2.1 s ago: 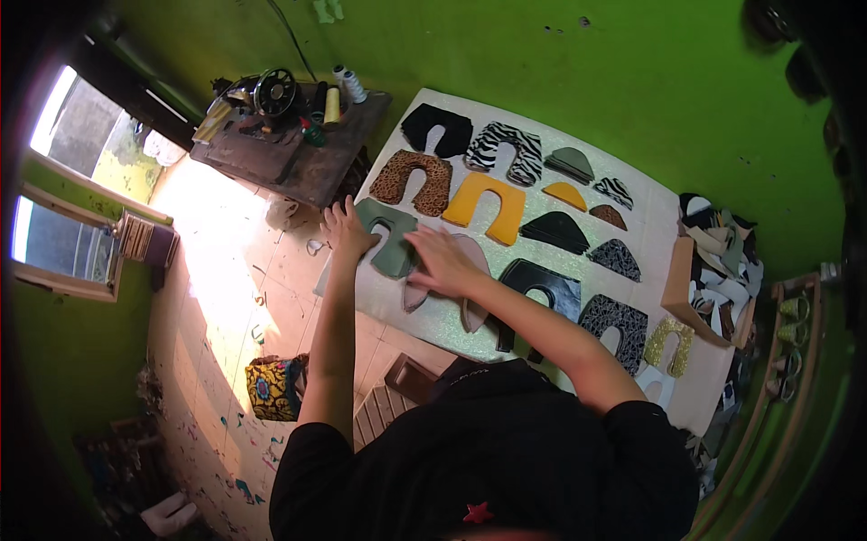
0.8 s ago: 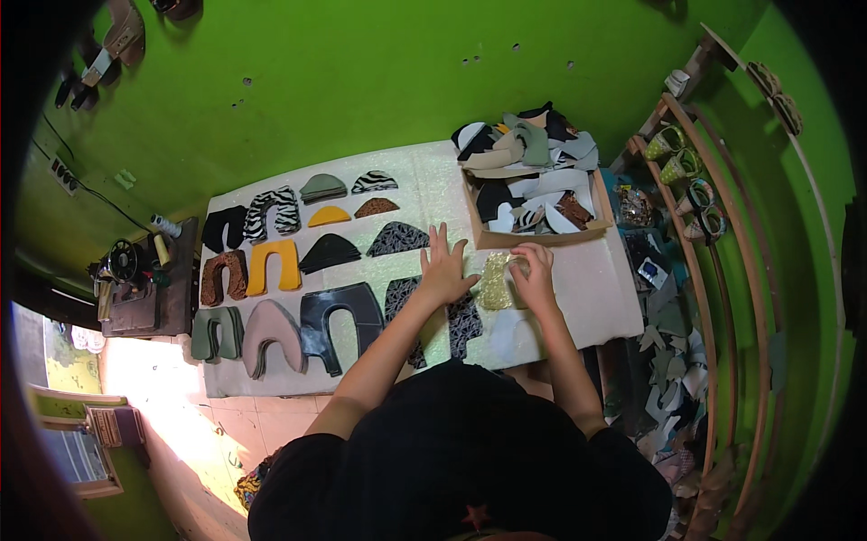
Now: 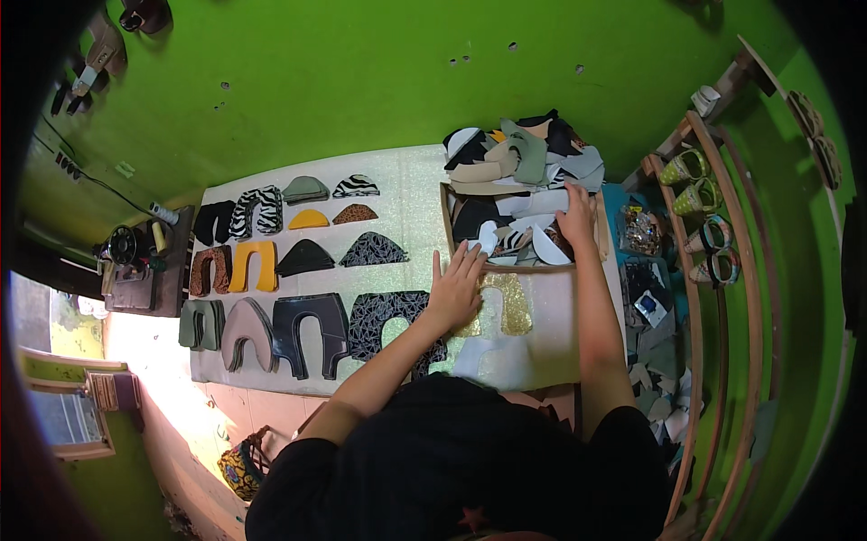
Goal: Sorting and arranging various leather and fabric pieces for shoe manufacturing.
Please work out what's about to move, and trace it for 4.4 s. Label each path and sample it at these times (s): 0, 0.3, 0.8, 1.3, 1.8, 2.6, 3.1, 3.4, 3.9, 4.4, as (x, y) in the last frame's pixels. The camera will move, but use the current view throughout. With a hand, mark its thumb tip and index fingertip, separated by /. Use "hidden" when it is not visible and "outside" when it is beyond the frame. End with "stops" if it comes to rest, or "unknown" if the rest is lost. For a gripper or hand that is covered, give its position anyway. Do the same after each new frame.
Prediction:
green U-shaped leather piece: (527, 153) (527, 153) (527, 153) (527, 153) (521, 146) (522, 147) (520, 143) (522, 150) (512, 148) (472, 149)
left hand: (479, 296)/(484, 255) (492, 281)/(482, 251) (479, 234)/(469, 218) (489, 231)/(490, 205) (493, 234)/(490, 201) (493, 231)/(494, 206) (494, 219)/(494, 200) (511, 176)/(506, 169) (508, 151)/(508, 158) (465, 129)/(479, 131)
right hand: (561, 206)/(566, 186) (561, 239)/(553, 234) (573, 233)/(567, 220) (556, 190)/(561, 171) (523, 156)/(533, 139) (530, 153)/(538, 139) (520, 164)/(526, 158) (517, 176)/(523, 171) (529, 150)/(539, 140) (507, 159)/(517, 137)

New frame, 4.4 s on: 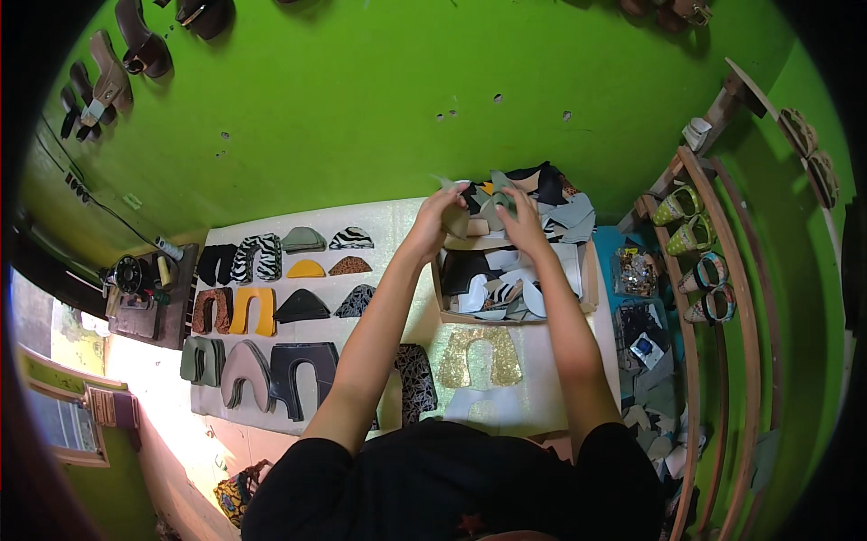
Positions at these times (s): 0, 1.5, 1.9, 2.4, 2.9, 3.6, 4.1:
green U-shaped leather piece: (458, 207) (323, 316) (303, 335) (282, 337) (263, 349) (247, 340) (200, 344)
left hand: (451, 187)/(466, 187) (297, 309)/(327, 306) (308, 358)/(312, 317) (264, 371)/(295, 356) (243, 359)/(271, 367) (235, 359)/(245, 354) (193, 358)/(189, 348)
right hand: (496, 212)/(506, 189) (350, 320)/(339, 305) (301, 321)/(307, 324) (297, 325)/(309, 331) (280, 350)/(280, 348) (266, 337)/(272, 340) (220, 355)/(217, 346)

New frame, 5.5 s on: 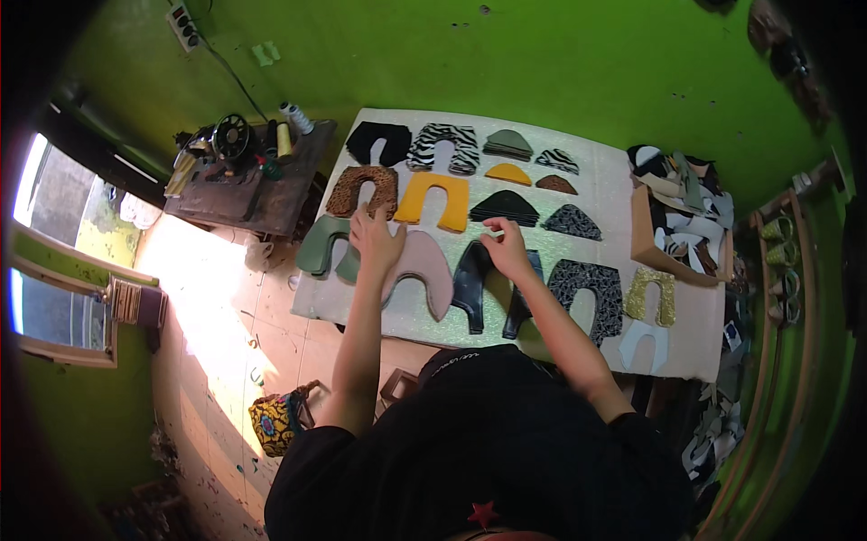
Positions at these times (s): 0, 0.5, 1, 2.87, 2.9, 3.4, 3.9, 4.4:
green U-shaped leather piece: (688, 181) (688, 181) (688, 181) (699, 168) (699, 167) (730, 172) (710, 202) (682, 219)
left hand: (402, 228)/(387, 208) (557, 256)/(553, 232) (647, 271)/(652, 253) (657, 272)/(661, 259) (657, 272)/(661, 259) (657, 208)/(653, 192) (661, 218)/(672, 222) (647, 263)/(649, 253)
right hand: (481, 237)/(487, 224) (592, 252)/(594, 243) (664, 266)/(664, 259) (703, 177)/(700, 180) (706, 174)/(702, 177) (745, 192)/(731, 173) (730, 217)/(718, 200) (710, 233)/(701, 226)

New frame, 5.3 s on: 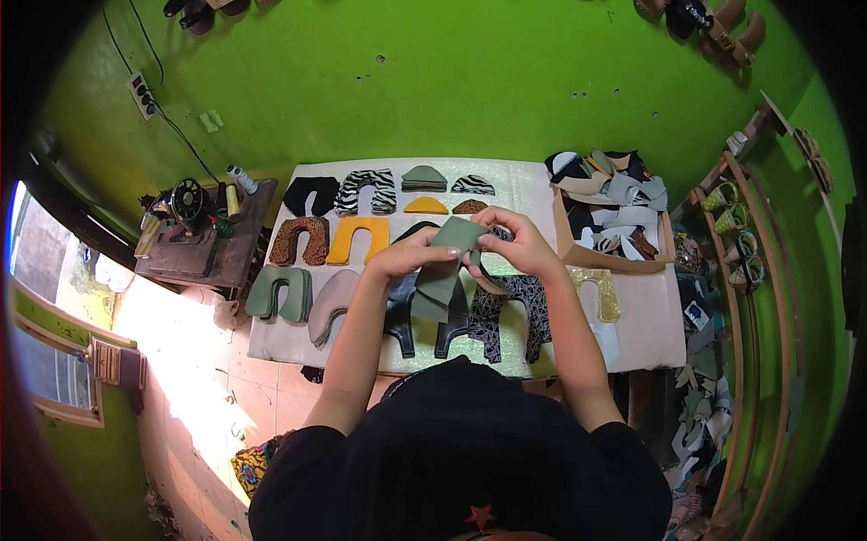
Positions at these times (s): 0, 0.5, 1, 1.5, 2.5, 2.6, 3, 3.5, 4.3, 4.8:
green U-shaped leather piece: (455, 241) (465, 254) (473, 261) (479, 260) (452, 260) (447, 259) (393, 264) (297, 272) (285, 276) (281, 277)
left hand: (455, 251)/(467, 256) (457, 240)/(466, 236) (455, 236)/(475, 232) (465, 253)/(477, 227) (428, 283)/(437, 285) (423, 286)/(432, 290) (366, 297)/(380, 286) (278, 289)/(281, 281) (262, 286)/(260, 279) (322, 278)/(319, 269)
right hand: (480, 240)/(480, 232) (479, 274)/(472, 268) (471, 257)/(475, 247) (483, 272)/(476, 229) (454, 265)/(452, 260) (447, 266)/(447, 267) (415, 259)/(414, 257) (329, 293)/(325, 277) (305, 308)/(305, 291) (359, 294)/(357, 281)

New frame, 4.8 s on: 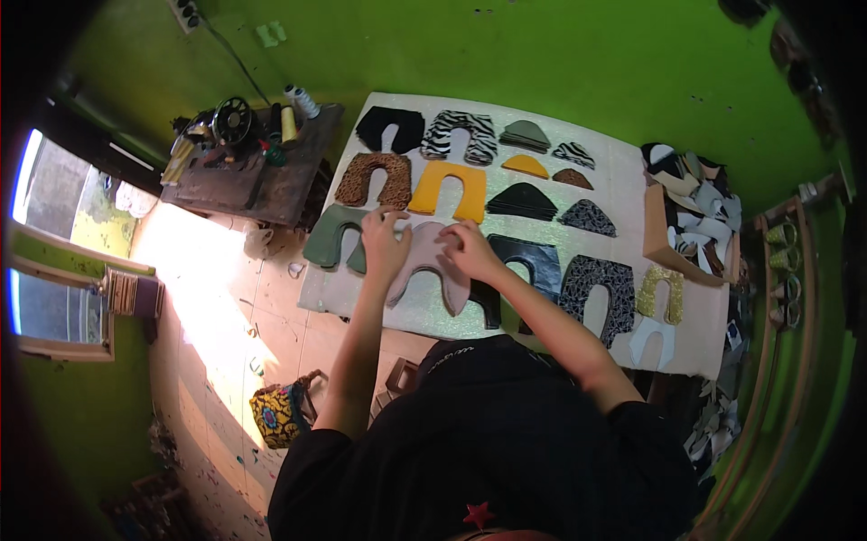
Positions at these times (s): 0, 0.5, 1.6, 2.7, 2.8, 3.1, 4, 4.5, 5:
light grey U-shaped piece: hidden hidden (712, 198) (713, 194) (717, 191) (735, 182) (738, 209) (700, 254) (672, 309)
left hand: (406, 228)/(404, 217) (555, 242)/(558, 232) (663, 281)/(678, 257) stops
right hand: (446, 251)/(444, 236) (584, 251)/(583, 242) (702, 220)/(707, 211) (726, 185)/(721, 184) (727, 183)/(721, 182) (750, 175)/(744, 173) (763, 201)/(756, 202) (706, 260)/(705, 252) (669, 322)/(658, 323)

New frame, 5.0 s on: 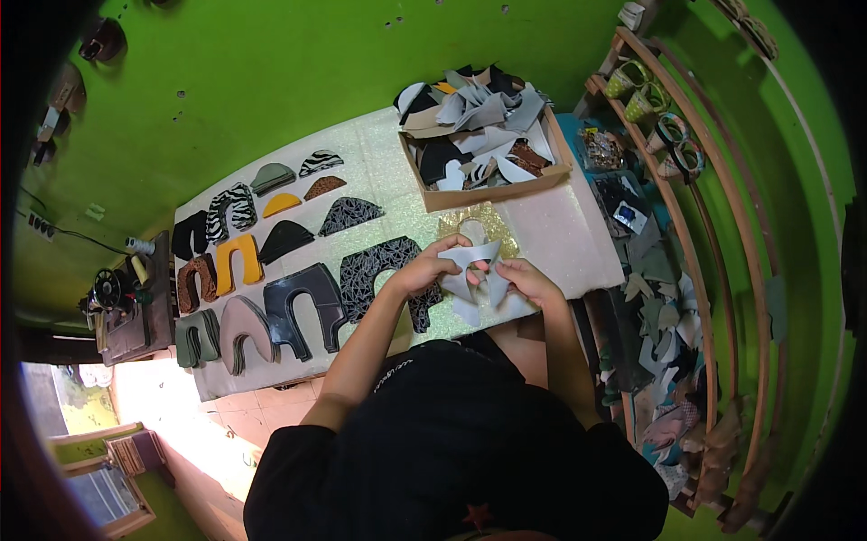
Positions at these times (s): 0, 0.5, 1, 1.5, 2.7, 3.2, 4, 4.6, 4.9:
light grey U-shaped piece: (473, 254) (487, 277) (491, 275) (493, 274) (487, 277) stops
bunch of grey leather pieces: (477, 108) (477, 108) (477, 108) (477, 108) (477, 108) (485, 112) (449, 123) (469, 166) (469, 166)
left hand: (456, 273)/(469, 250) (467, 294)/(462, 289) (465, 286)/(457, 277) (459, 289)/(460, 270) (481, 221)/(490, 196) (479, 228)/(483, 189) (454, 193)/(452, 178) (456, 198)/(458, 188) (453, 201)/(456, 190)
right hand: (494, 264)/(487, 271) (518, 285)/(518, 290) (522, 282)/(525, 283) (519, 282)/(526, 279) (521, 213)/(528, 199) (493, 121)/(505, 107) (476, 108)/(472, 102) (523, 115)/(546, 102) (514, 118)/(536, 109)

